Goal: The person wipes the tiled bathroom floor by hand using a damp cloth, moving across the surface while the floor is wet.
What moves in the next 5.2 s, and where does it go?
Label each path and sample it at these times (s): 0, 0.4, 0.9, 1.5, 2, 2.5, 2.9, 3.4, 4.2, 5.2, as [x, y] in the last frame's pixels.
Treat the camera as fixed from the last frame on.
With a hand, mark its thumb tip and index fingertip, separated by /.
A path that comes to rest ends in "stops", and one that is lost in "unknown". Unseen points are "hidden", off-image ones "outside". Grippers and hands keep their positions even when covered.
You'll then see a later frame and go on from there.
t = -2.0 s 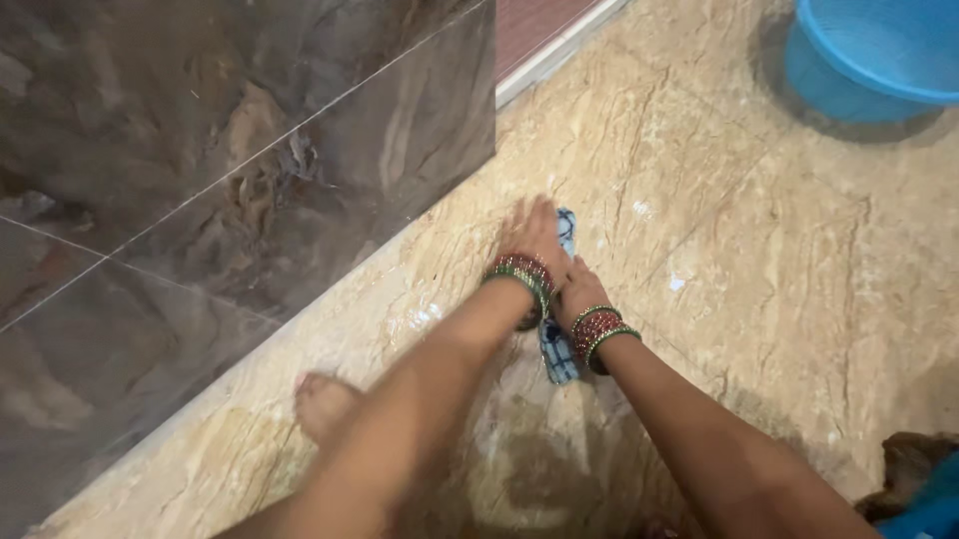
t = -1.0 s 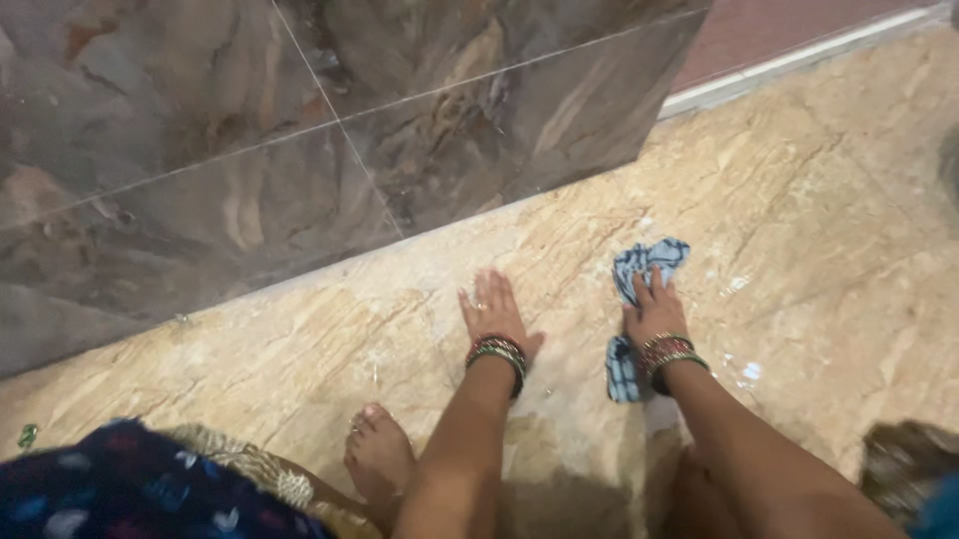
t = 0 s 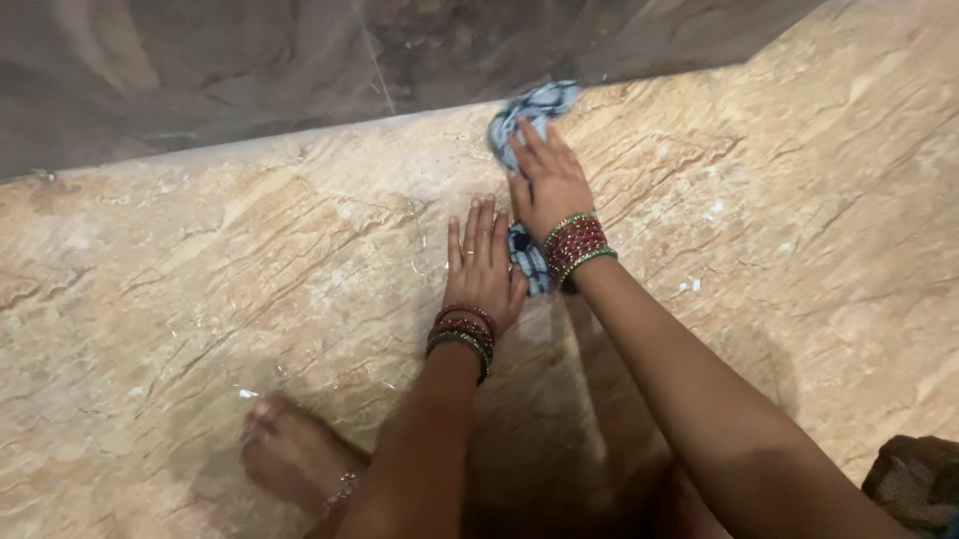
blue checked cloth: [530, 177] [662, 226] [484, 261] [674, 210] [433, 218] [587, 204] [468, 230] [428, 259] [457, 269] [288, 250]
left hand: [517, 273]/[497, 213] [519, 267]/[495, 215] [408, 290]/[358, 244] [386, 296]/[347, 247] [384, 288]/[345, 237] [302, 274]/[239, 237] [305, 278]/[245, 236] [335, 270]/[309, 218] [349, 241]/[324, 196] [219, 253]/[151, 210]
right hand: [517, 171]/[519, 138] [671, 224]/[683, 198] [470, 276]/[454, 241] [684, 205]/[704, 178] [413, 205]/[409, 164] [597, 202]/[608, 173] [452, 209]/[462, 168] [428, 246]/[409, 209] [454, 251]/[445, 215] [269, 239]/[232, 207]

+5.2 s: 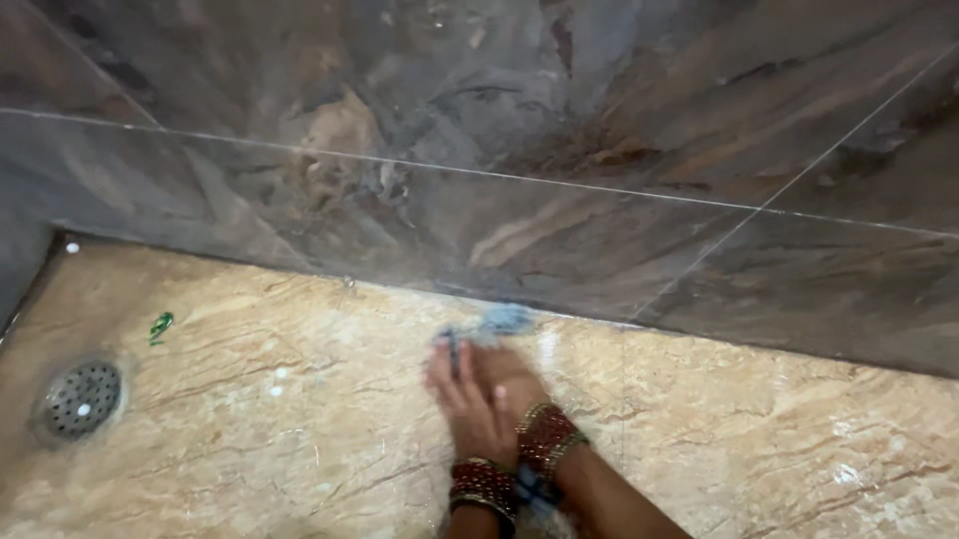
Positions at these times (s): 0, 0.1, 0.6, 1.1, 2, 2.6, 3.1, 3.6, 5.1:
blue checked cloth: [502, 386] [416, 385] [688, 430] [608, 494] [761, 446] [624, 457] [655, 498] [646, 451] [674, 436]
left hand: [490, 382]/[454, 339] [454, 380]/[419, 347] [539, 426]/[512, 374] [533, 422]/[512, 376] [537, 430]/[508, 379] [548, 439]/[517, 389] [564, 473]/[519, 422] [560, 470]/[517, 418] [544, 465]/[520, 412]
right hand: [491, 373]/[476, 343] [443, 383]/[424, 348] [708, 420]/[699, 380] [616, 488]/[611, 453] [760, 428]/[785, 403] [654, 439]/[634, 404] [638, 502]/[673, 452] [685, 436]/[673, 404] [699, 437]/[712, 405]

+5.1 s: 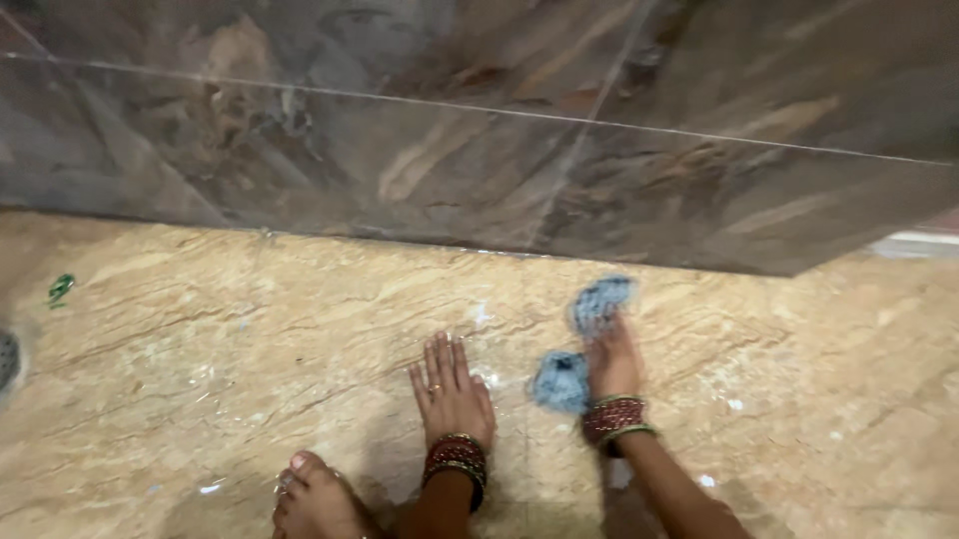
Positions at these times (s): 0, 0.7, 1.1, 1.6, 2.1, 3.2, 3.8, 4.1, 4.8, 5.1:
blue checked cloth: [584, 344] [594, 285] [611, 314] [578, 342] [619, 315] [685, 315] [573, 326] [669, 299] [642, 302] [646, 324]
left hand: [477, 380]/[453, 338] [555, 268]/[570, 273] [576, 284]/[582, 286] [510, 353]/[482, 317] [499, 353]/[473, 312] [495, 356]/[467, 313] [503, 357]/[477, 314] [501, 348]/[476, 303] [500, 354]/[475, 314] [500, 351]/[474, 312]
right hand: [604, 340]/[613, 315] [597, 259]/[601, 233] [706, 253]/[705, 236] [543, 325]/[599, 295] [603, 328]/[605, 287] [669, 333]/[690, 305] [577, 343]/[576, 306] [662, 314]/[680, 286] [643, 314]/[654, 284] [619, 328]/[636, 296]

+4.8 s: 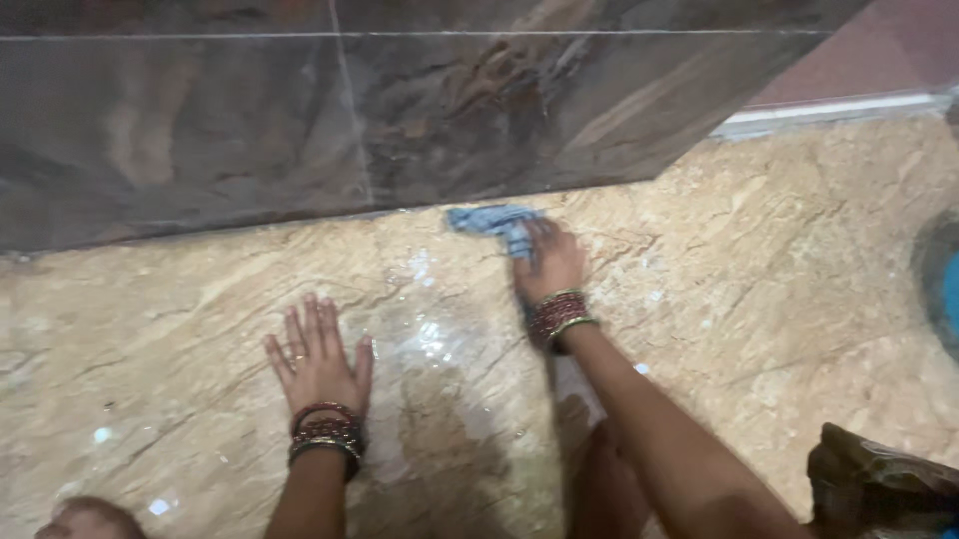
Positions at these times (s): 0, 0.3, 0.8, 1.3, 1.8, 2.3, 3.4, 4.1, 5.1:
blue checked cloth: [518, 244] [525, 270] [426, 277] [459, 324] [403, 258] [376, 262] [227, 411] [142, 325] [293, 260]
left hand: [365, 338]/[323, 296] [365, 335]/[321, 294] [368, 354]/[325, 306] [363, 419]/[307, 362] [271, 411]/[208, 359] [228, 304]/[179, 277] [64, 454]/[51, 424] [145, 375]/[69, 350] [138, 369]/[53, 352]
right hand: [521, 257]/[528, 222] [497, 279]/[510, 239] [439, 302]/[426, 265] [421, 362]/[415, 311] [387, 268]/[403, 228] [324, 270]/[327, 220] [209, 481]/[172, 450] [121, 363]/[72, 322] [293, 283]/[262, 241]

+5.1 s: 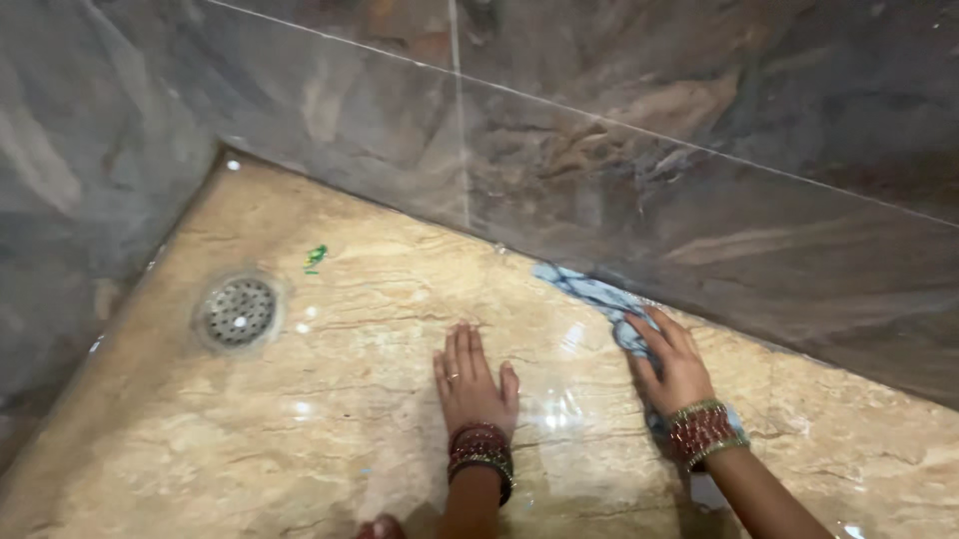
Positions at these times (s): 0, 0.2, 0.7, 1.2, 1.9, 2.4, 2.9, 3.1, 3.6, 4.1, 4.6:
blue checked cloth: [637, 337] [637, 358] [488, 261] [535, 375] [601, 434] [722, 397] [568, 407] [682, 401] [610, 413] [764, 404] [553, 384]
left hand: [505, 361]/[470, 325] [493, 370]/[469, 338] [486, 383]/[460, 354] [472, 384]/[453, 355] [528, 421]/[502, 382] [555, 463]/[522, 416] [536, 462]/[506, 409] [562, 493]/[502, 406] [576, 506]/[502, 397] [582, 508]/[509, 387] [577, 505]/[503, 386]
right hand: [627, 353]/[622, 313] [604, 378]/[596, 337] [454, 280]/[433, 247] [513, 413]/[495, 381] [567, 494]/[554, 455] [716, 426]/[736, 391] [577, 460]/[567, 418] [684, 429]/[701, 390] [578, 451]/[588, 404] [750, 409]/[777, 385] [552, 427]/[545, 381]

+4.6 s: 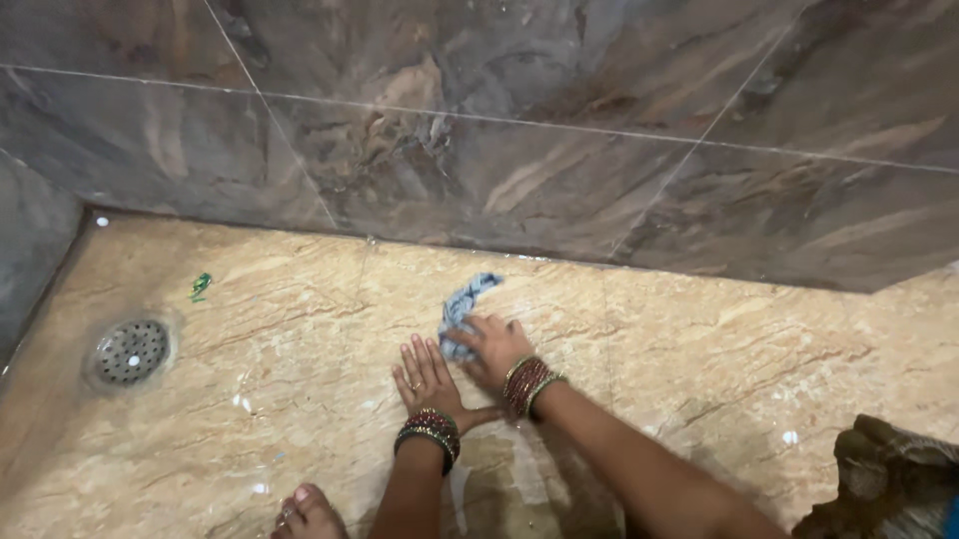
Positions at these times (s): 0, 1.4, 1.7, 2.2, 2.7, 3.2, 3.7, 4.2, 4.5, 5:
blue checked cloth: [466, 325] [599, 282] [484, 318] [599, 288] [452, 317] [646, 298] [483, 332] [666, 291] [562, 314] [589, 302]
left hand: [502, 415]/[425, 337] [506, 412]/[427, 333] [499, 418]/[425, 338] [501, 413]/[423, 332] [497, 415]/[422, 336] [498, 406]/[421, 327] [494, 408]/[420, 329] [496, 409]/[420, 325] [496, 411]/[420, 325] [556, 386]/[503, 305]
right hand: [472, 360]/[459, 325] [588, 303]/[605, 275] [470, 352]/[462, 316] [597, 298]/[608, 272] [452, 360]/[438, 326] [634, 314]/[654, 290] [472, 375]/[461, 340] [652, 310]/[676, 285] [540, 340]/[544, 300] [598, 323]/[613, 291]

